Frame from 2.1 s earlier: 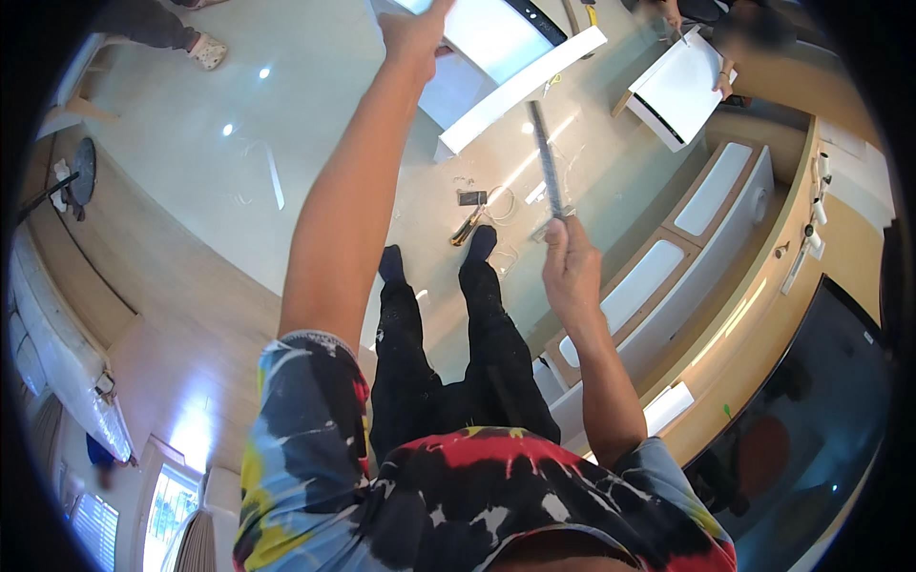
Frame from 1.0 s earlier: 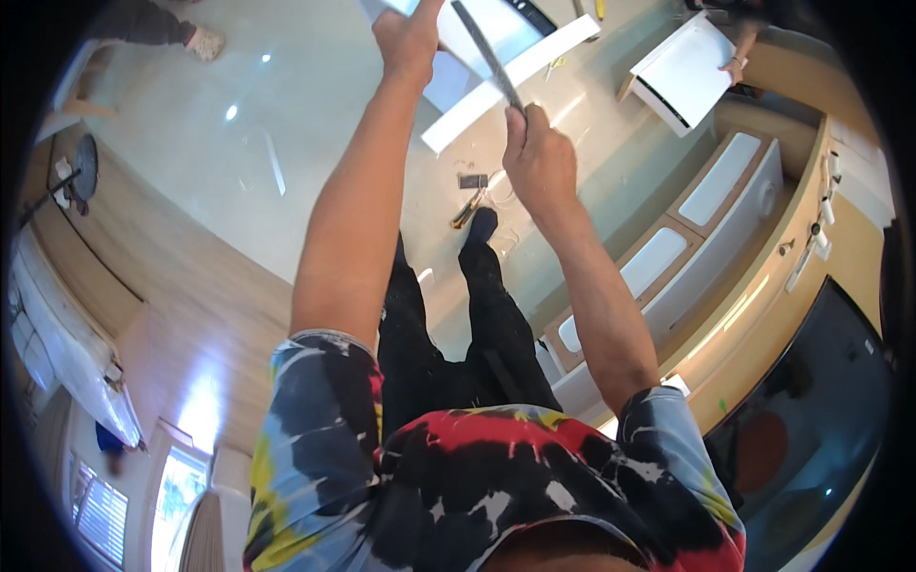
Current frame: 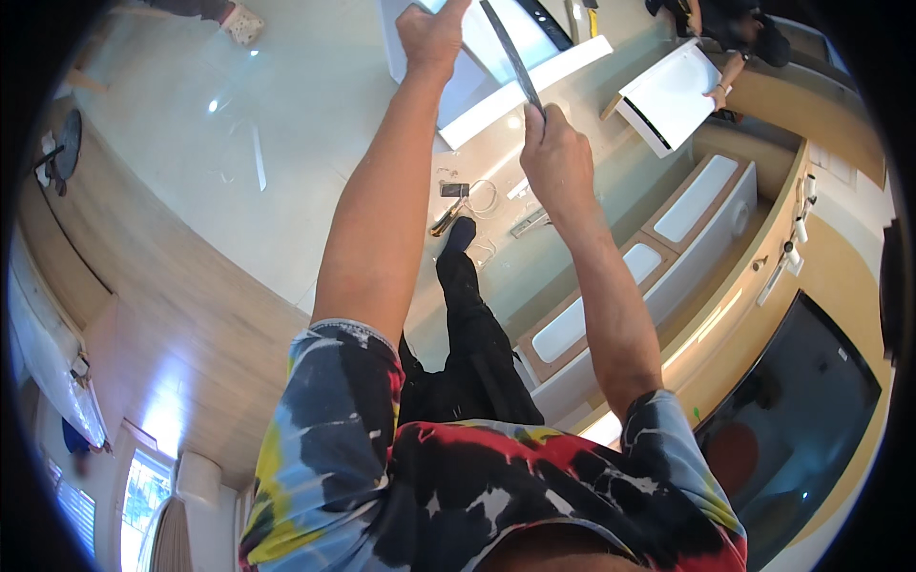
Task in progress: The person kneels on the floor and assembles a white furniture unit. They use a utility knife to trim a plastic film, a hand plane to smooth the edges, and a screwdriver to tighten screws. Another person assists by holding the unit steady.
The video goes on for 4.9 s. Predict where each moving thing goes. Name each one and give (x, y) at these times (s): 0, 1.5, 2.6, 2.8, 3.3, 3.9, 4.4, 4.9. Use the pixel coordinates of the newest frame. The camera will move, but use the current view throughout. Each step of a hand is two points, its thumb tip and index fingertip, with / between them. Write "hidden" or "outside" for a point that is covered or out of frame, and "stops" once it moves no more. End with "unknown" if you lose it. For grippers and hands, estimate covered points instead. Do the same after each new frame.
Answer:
metal file with red and black handle: (521, 74) (557, 89) (527, 130) (518, 113) (553, 67) (543, 72) (520, 126) (538, 109)
white drawer with black slide rails: (487, 60) (482, 52) (480, 39) (498, 34) (498, 38) (505, 34) (499, 28) (514, 34)
left hand: outside/(449, 0) (458, 1)/outside (466, 59)/(445, 91) (484, 63)/(469, 100) (480, 51)/(472, 83) (488, 38)/(478, 81) (477, 34)/(473, 77) (494, 30)/(475, 74)
right hand: (520, 133)/(534, 147) (550, 136)/(559, 153) (542, 171)/(549, 184) (539, 138)/(549, 152) (565, 115)/(571, 130) (552, 123)/(562, 137) (531, 159)/(542, 170) (553, 133)/(560, 145)

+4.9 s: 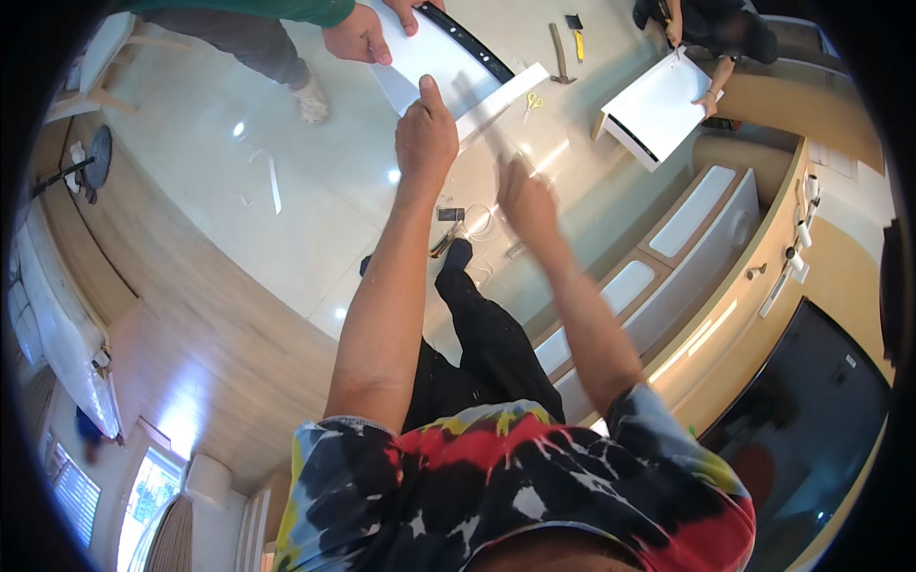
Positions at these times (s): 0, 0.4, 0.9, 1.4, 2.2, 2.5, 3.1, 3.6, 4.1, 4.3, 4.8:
metal file with red and black handle: (491, 136) (519, 119) (549, 284) (525, 184) (529, 74) (528, 87) (512, 125) (529, 79) (511, 126) (531, 80) (542, 97)
white drawer with black slide rails: (451, 74) (457, 74) (464, 86) (464, 86) (458, 71) (457, 71) (446, 70) (463, 75) (456, 76) (472, 76) (461, 80)
left hand: (430, 74)/(433, 111) (444, 85)/(435, 113) (508, 146)/(492, 97) (458, 129)/(414, 79) (466, 147)/(435, 95) (467, 146)/(438, 97) (467, 145)/(436, 96) (476, 143)/(447, 94) stops
right hand: (503, 157)/(515, 167) (528, 145)/(538, 154) (543, 293)/(539, 296) (541, 219)/(537, 236) (535, 120)/(544, 137) (537, 118)/(546, 136) (530, 154)/(539, 169) (536, 117)/(547, 136) (526, 151)/(538, 169) (537, 115)/(547, 133) (553, 141)/(560, 152)

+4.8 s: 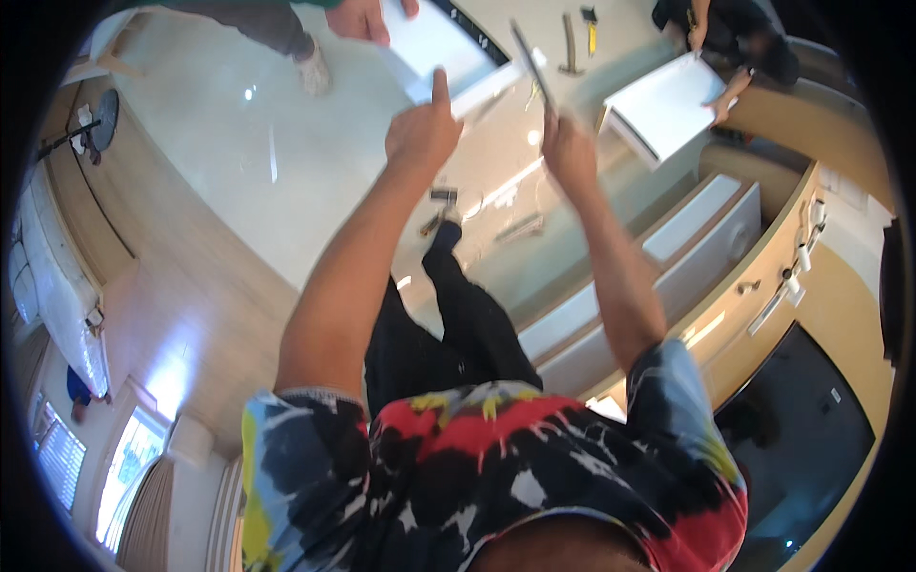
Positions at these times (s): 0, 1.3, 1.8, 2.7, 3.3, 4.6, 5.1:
metal file with red and black handle: (540, 83) (539, 56) (488, 135) (539, 281) (542, 251) (453, 294) (449, 299)
white drawer with black slide rails: (455, 60) (464, 54) (458, 56) (449, 73) (449, 73) (432, 74) (406, 101)
left hand: (463, 125)/(439, 75) (468, 123)/(443, 75) (469, 124)/(429, 66) (493, 87)/(506, 42) (403, 175)/(388, 127) (432, 133)/(431, 118) (406, 126)/(406, 120)
right hand: (546, 128)/(552, 141) (536, 96)/(544, 118) (507, 150)/(520, 165) (532, 286)/(522, 301) (520, 258)/(515, 270) (439, 300)/(438, 313) (434, 307)/(429, 321)

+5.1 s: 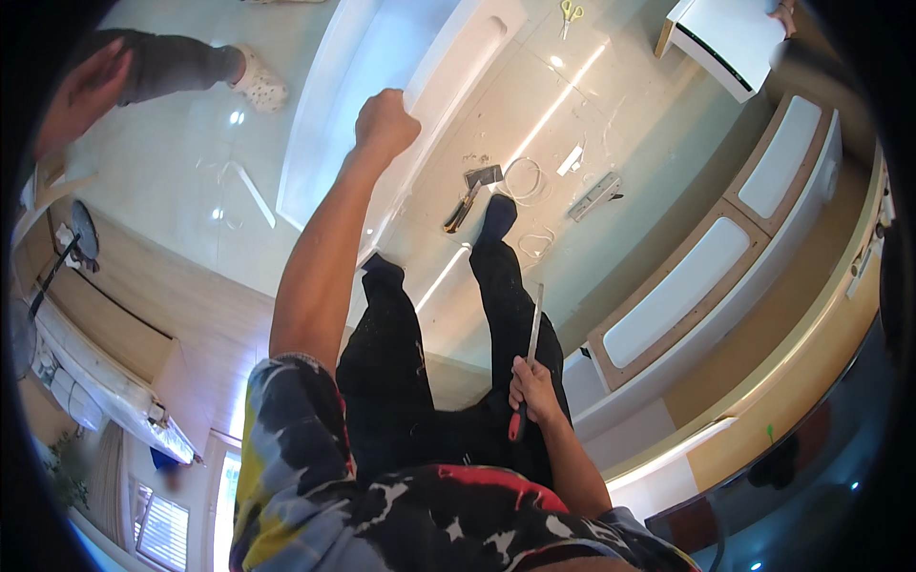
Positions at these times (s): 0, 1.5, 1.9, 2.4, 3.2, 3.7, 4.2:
metal file with red and black handle: (534, 340) (435, 216) (367, 214) (359, 183) (326, 149) (333, 202) (322, 167)
white drawer with black slide rails: (386, 86) (344, 161) (333, 166) (322, 129) (309, 140) (307, 136) (314, 134)
left hand: (402, 122)/(400, 111) (296, 228)/(299, 217) (330, 250)/(315, 236) (292, 218)/(280, 206) (304, 211)/(291, 199) stops
right hand: (518, 359)/(515, 374) (448, 246)/(451, 241) (385, 233)/(392, 232) (368, 208)/(376, 205) (339, 180)/(351, 181) (345, 209)/(356, 207) (341, 182)/(351, 180)

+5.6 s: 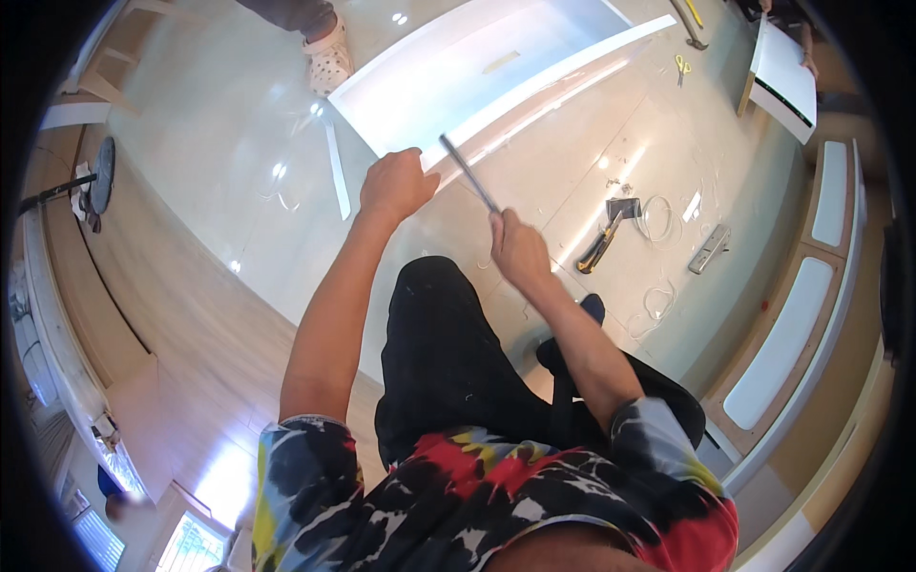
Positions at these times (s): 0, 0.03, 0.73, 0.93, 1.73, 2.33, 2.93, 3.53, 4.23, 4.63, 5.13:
metal file with red and black handle: (478, 186) (476, 187) (458, 174) (530, 103) (603, 102) (702, 213) (538, 87) (520, 130) (546, 121) (533, 128) (559, 77)
white drawer with black slide rails: (484, 79) (483, 79) (488, 77) (500, 74) (500, 74) (500, 74) (497, 77) (490, 79) (493, 70) (490, 72) (503, 71)
left hand: (433, 178)/(416, 167) (434, 177)/(416, 166) (421, 149)/(403, 126) (354, 204)/(342, 186) (423, 195)/(400, 155) (613, 140)/(607, 84) (498, 131)/(470, 114) (488, 129)/(465, 116) (491, 127)/(469, 117) (489, 129)/(470, 120) (493, 122)/(478, 115)
right hand: (505, 180)/(517, 192) (500, 193)/(513, 202) (481, 188)/(496, 200) (513, 157)/(522, 168) (589, 125)/(588, 143) (695, 243)/(677, 247) (549, 116)/(554, 126) (538, 145)/(544, 152) (553, 145)/(558, 152) (554, 145)/(559, 154) (563, 119)/(572, 132)

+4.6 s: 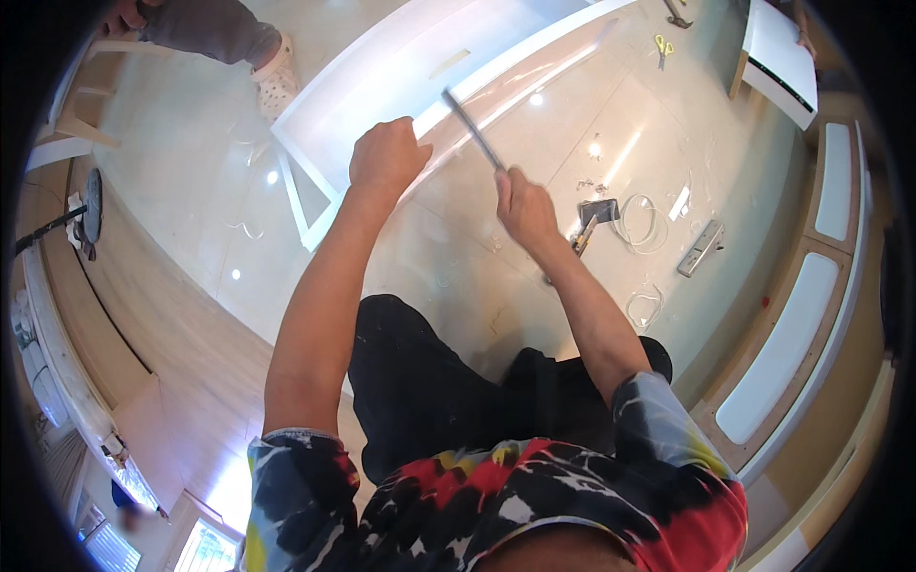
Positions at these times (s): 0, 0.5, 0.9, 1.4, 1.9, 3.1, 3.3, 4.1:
metal file with red and black handle: (481, 142) (507, 80) (511, 68) (504, 85) (457, 167) (683, 185) (670, 229) (537, 51)
white drawer with black slide rails: (426, 86) (441, 83) (445, 84) (436, 83) (437, 80) (455, 68) stops
left hand: (428, 150)/(408, 141) (432, 142)/(417, 135) (429, 144)/(420, 140) (433, 146)/(416, 139) (434, 147)/(390, 106) (543, 97)/(516, 47) (685, 118)/(678, 95) (473, 111)/(438, 102)
right hand: (504, 158)/(513, 167) (513, 128)/(528, 140) (518, 101)/(529, 118) (509, 133)/(523, 151) (477, 182)/(496, 195) (672, 202)/(666, 207) (649, 244)/(639, 246) (544, 89)/(549, 99)

